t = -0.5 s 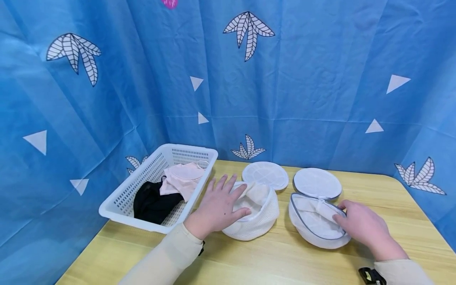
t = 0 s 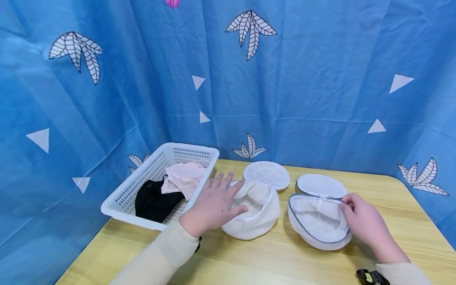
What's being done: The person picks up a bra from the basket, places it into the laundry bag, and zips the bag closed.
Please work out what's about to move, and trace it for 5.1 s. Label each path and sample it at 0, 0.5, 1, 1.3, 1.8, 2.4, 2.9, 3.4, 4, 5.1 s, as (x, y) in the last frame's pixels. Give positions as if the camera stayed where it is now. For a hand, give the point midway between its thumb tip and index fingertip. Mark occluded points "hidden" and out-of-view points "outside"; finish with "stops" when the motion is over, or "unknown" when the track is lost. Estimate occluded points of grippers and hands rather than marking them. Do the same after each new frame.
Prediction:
pale pink bra: (185, 177) (185, 177) (185, 177) (185, 177) (185, 177) (193, 172) (194, 172) (192, 164) (185, 147) (234, 133)
left hand: (243, 195) (235, 185) (204, 149) (193, 147) (190, 166) (192, 177) (190, 177) (187, 172) (184, 145) (234, 132)

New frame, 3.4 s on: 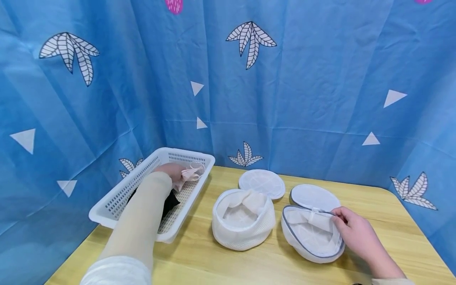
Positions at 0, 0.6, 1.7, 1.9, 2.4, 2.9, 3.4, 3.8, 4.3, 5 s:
pale pink bra: (188, 175) (183, 157) (238, 148) (254, 157) (298, 177) (318, 208) (322, 219) (323, 228) stops
white mesh laundry bag with gray zipper trim: (313, 230) (313, 231) (310, 230) (309, 230) (309, 230) (312, 238) (313, 242) (315, 242) (314, 242) (315, 236)
left hand: (181, 179) (179, 152) (232, 141) (247, 151) (290, 177) (314, 203) (317, 215) (315, 223) (314, 227) (308, 226)
right hand: (329, 216) (328, 216) (328, 215) (328, 213) (327, 213) (328, 213) (330, 210) (332, 211) (331, 210) (334, 206)

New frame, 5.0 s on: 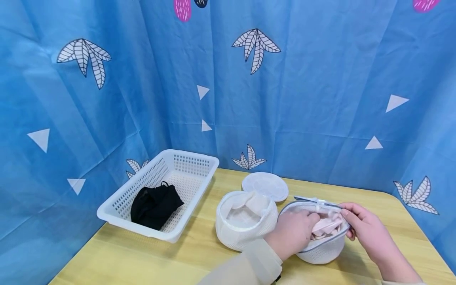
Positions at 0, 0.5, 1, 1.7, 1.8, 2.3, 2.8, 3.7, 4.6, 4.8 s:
pale pink bra: (326, 226) (325, 232) (324, 231) (326, 235) (325, 234) (316, 236) (316, 236) (316, 236) (316, 236) (321, 223)
left hand: (312, 228) (313, 239) (317, 242) (319, 246) (317, 245) (294, 236) (243, 192) (221, 182) (286, 222) (284, 204)
right hand: (337, 209) (336, 211) (337, 209) (337, 210) (337, 209) (337, 209) (338, 211) (336, 211) (339, 217) (353, 210)

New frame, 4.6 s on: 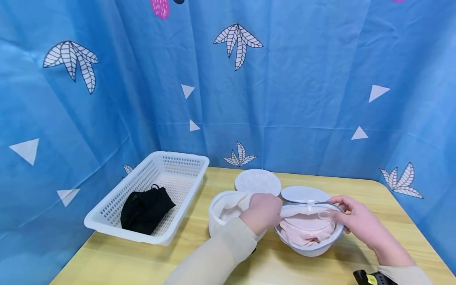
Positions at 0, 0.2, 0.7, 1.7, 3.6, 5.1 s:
pale pink bra: (308, 229) (310, 214) (318, 223) (322, 230) (320, 240) hidden
white mesh laundry bag with gray zipper trim: (309, 228) (313, 223) (317, 227) (320, 230) (322, 235) (324, 246)
left hand: (277, 216) (274, 198) (291, 196) (306, 202) (300, 197) (311, 209)
right hand: (327, 206) (340, 199) (338, 198) (342, 200) unknown

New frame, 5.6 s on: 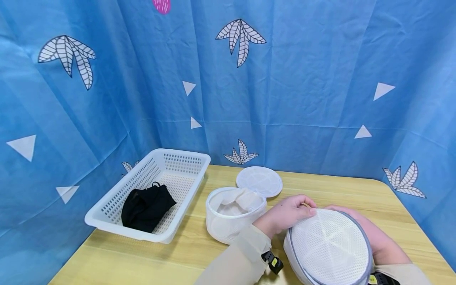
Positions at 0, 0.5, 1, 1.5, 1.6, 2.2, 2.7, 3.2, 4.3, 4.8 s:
white mesh laundry bag with gray zipper trim: (328, 246) (328, 248) (323, 233) (325, 242) (324, 244) (321, 249) (318, 250) (318, 228) (321, 249) (316, 240)
left hand: (314, 211) (314, 217) (305, 202) (315, 211) (314, 211) (318, 212) (316, 214) (302, 193) (319, 212) (306, 202)

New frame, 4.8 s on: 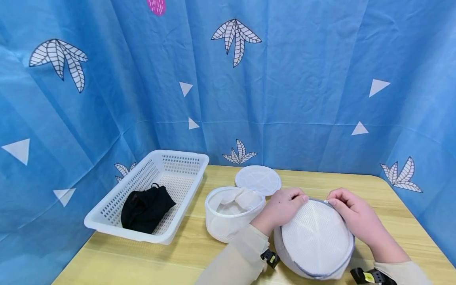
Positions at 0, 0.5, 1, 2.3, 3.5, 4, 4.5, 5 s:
white mesh laundry bag with gray zipper trim: (315, 238) (322, 232) (315, 234) (313, 222) (314, 247) (313, 228) (324, 224) (323, 234)
left hand: (305, 201) (310, 197) (311, 201) (300, 190) (315, 210) (301, 193) (304, 197) (317, 199)
right hand: (328, 200) (335, 192) (329, 194) (335, 199) (321, 208) (330, 197) (341, 189) (331, 193)

